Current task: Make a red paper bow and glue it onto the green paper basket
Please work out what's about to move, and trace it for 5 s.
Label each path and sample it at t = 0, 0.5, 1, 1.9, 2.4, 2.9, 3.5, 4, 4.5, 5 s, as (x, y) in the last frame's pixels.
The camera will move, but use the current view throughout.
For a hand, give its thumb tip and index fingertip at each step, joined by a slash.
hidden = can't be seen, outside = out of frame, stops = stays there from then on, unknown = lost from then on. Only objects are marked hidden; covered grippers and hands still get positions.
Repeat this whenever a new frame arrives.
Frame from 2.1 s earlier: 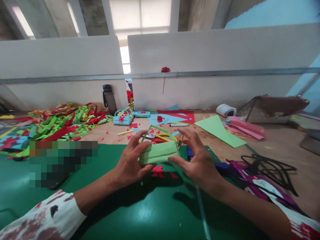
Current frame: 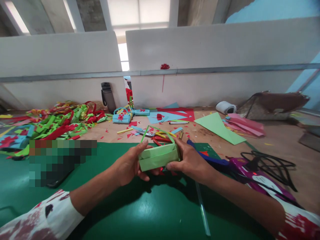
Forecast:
green paper basket: (159, 157) (157, 156) (156, 153) (154, 150) (152, 146) (153, 146) (152, 145) (152, 146) stops
left hand: (151, 143)/(160, 152) (150, 147)/(160, 154) (149, 145)/(157, 152) (151, 156)/(151, 140) (151, 155)/(151, 139) (153, 154)/(152, 139) (150, 152)/(148, 162) (151, 154)/(149, 162) (150, 153)/(150, 157) (152, 155)/(152, 141)

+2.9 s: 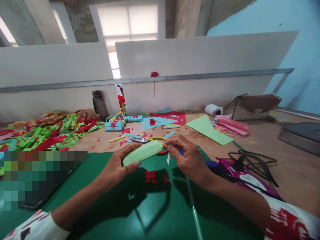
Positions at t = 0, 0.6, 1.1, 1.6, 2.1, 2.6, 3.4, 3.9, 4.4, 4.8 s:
green paper basket: (143, 153) (141, 152) (141, 153) (141, 153) (142, 155) (142, 154) (140, 157) (142, 163) (142, 167) (144, 170)
left hand: (143, 161)/(143, 146) (140, 160)/(139, 170) (141, 161)/(139, 170) (140, 161)/(140, 165) (142, 162)/(143, 148) (142, 161)/(144, 148) (134, 150)/(140, 151) (135, 152)/(142, 156) (137, 155)/(144, 162) (139, 158)/(146, 163)
right hand: (166, 147)/(163, 147) (169, 153)/(160, 139) (168, 157)/(159, 141) (167, 158)/(159, 142) (166, 160)/(157, 147) (166, 160)/(158, 147) (167, 163)/(154, 154) (159, 167)/(163, 160) (158, 170)/(154, 164) (158, 169)/(158, 165)

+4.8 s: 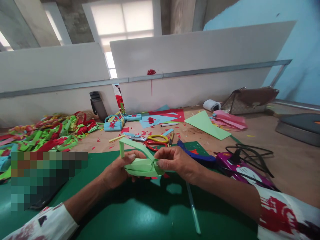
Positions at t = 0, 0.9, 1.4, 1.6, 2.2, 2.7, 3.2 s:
green paper basket: (142, 167) (143, 167) (143, 162) (143, 161) (143, 161) (145, 163) (138, 151)
left hand: (137, 156)/(144, 160) (139, 156)/(146, 162) (135, 153)/(143, 156) (136, 153)/(142, 156) (137, 151)/(143, 154) (137, 151)/(148, 158) (131, 146)/(136, 148)
right hand: (155, 166)/(156, 162) (153, 166)/(156, 164) (157, 156)/(154, 155) (157, 157)/(154, 154) (157, 155)/(153, 153) (157, 153)/(156, 148) (165, 138)/(162, 139)

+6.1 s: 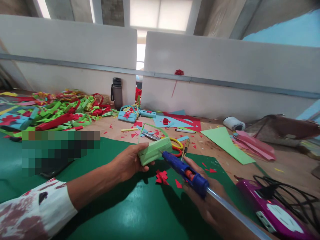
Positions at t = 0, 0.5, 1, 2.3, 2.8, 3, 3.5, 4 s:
green paper basket: (155, 151) (156, 152) (155, 151) (156, 152) (152, 149) (151, 149) (149, 146) (149, 147)
blue hot glue gun: (187, 175) (190, 176) (189, 178) (191, 178) (205, 155) (202, 162) (216, 174) (216, 174)
left hand: (150, 145)/(155, 147) (150, 146)/(155, 148) (149, 145)/(155, 148) (149, 146)/(155, 150) (146, 141)/(150, 143) (146, 141)/(150, 141) (144, 139)/(149, 137) (145, 139)/(150, 138)
right hand: (189, 185)/(187, 156) (189, 185)/(185, 156) (189, 184)/(185, 158) (188, 185)/(185, 157) (223, 162)/(204, 148) (217, 166)/(200, 155) (172, 171)/(168, 175) (166, 176)/(166, 174)

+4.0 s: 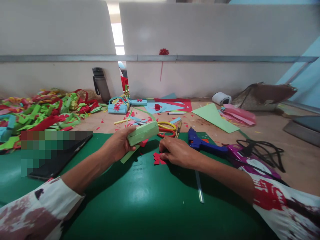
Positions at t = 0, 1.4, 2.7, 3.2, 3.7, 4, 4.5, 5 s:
green paper basket: (143, 133) (150, 140) (154, 146) (155, 147) (155, 147) (155, 147) (154, 146) (153, 141)
red paper bow: (159, 159) (160, 145) (160, 147) (161, 149) (161, 149) (161, 148) (160, 146) (156, 143)
left hand: (138, 126)/(143, 125) (143, 133)/(149, 138) (151, 137)/(157, 142) (152, 139)/(158, 143) (152, 139)/(159, 144) (152, 139)/(158, 144) (149, 138)/(156, 141) (145, 132)/(153, 139)
right hand: (163, 156)/(162, 154) (166, 141)/(167, 136) (166, 143)/(166, 137) (167, 144)/(166, 138) (167, 144)/(165, 138) (167, 144)/(166, 140) (167, 141)/(165, 136) (171, 157)/(156, 146)

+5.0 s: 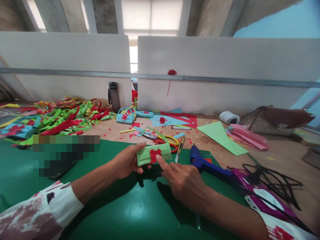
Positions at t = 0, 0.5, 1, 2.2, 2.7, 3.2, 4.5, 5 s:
green paper basket: (154, 154) (154, 156) (155, 157) (156, 163) (156, 163) (158, 157) (163, 151) (166, 146)
red paper bow: (155, 156) (156, 159) (158, 159) (162, 166) (162, 166) (159, 158) (162, 153) (167, 146)
left hand: (147, 144)/(154, 152) (149, 147)/(156, 154) (150, 148)/(156, 154) (158, 152)/(160, 161) (157, 152)/(160, 160) (151, 146)/(157, 152) (157, 158)/(155, 150) (149, 144)/(145, 145)
right hand: (169, 173)/(156, 159) (172, 172)/(155, 159) (168, 158)/(168, 159) (168, 161)/(168, 165) (167, 160)/(167, 162) (169, 147)/(166, 146) (170, 145)/(168, 147) (178, 138)/(175, 144)

